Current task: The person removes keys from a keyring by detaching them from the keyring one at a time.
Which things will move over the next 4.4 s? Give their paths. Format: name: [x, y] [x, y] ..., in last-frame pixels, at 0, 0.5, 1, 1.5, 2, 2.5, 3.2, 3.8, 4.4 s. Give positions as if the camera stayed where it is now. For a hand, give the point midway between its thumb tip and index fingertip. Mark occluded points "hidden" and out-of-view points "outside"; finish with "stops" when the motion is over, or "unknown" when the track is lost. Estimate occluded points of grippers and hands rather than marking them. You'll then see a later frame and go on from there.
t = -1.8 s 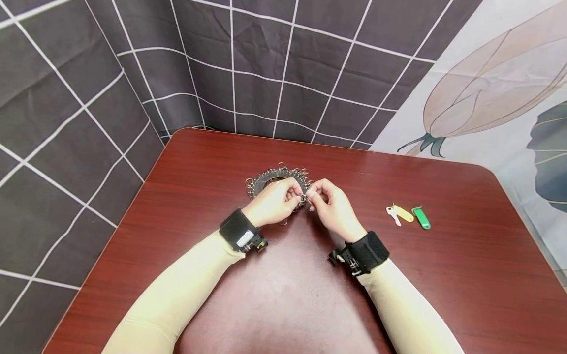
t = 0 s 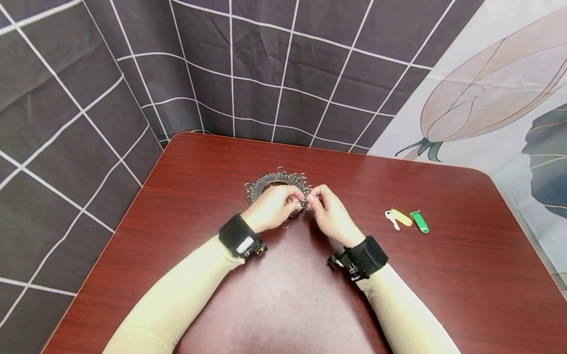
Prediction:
right hand: [314, 199] [312, 199] [309, 204] [312, 201] [312, 199] [311, 200] [309, 204] stops

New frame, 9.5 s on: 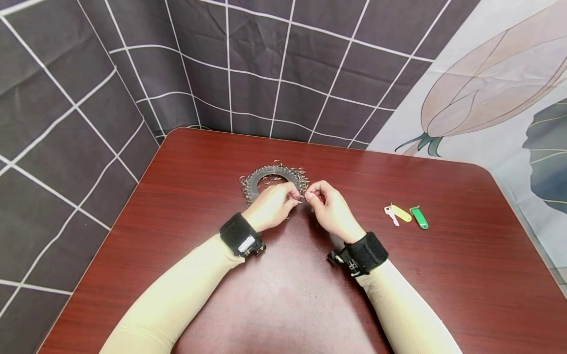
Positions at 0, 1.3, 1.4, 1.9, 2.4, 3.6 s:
key with red tag: [314, 197] [310, 201] [310, 201] [314, 198] [316, 194] [342, 187]
right hand: [312, 195] [307, 202] [307, 201] [310, 197] [313, 194] [338, 187]

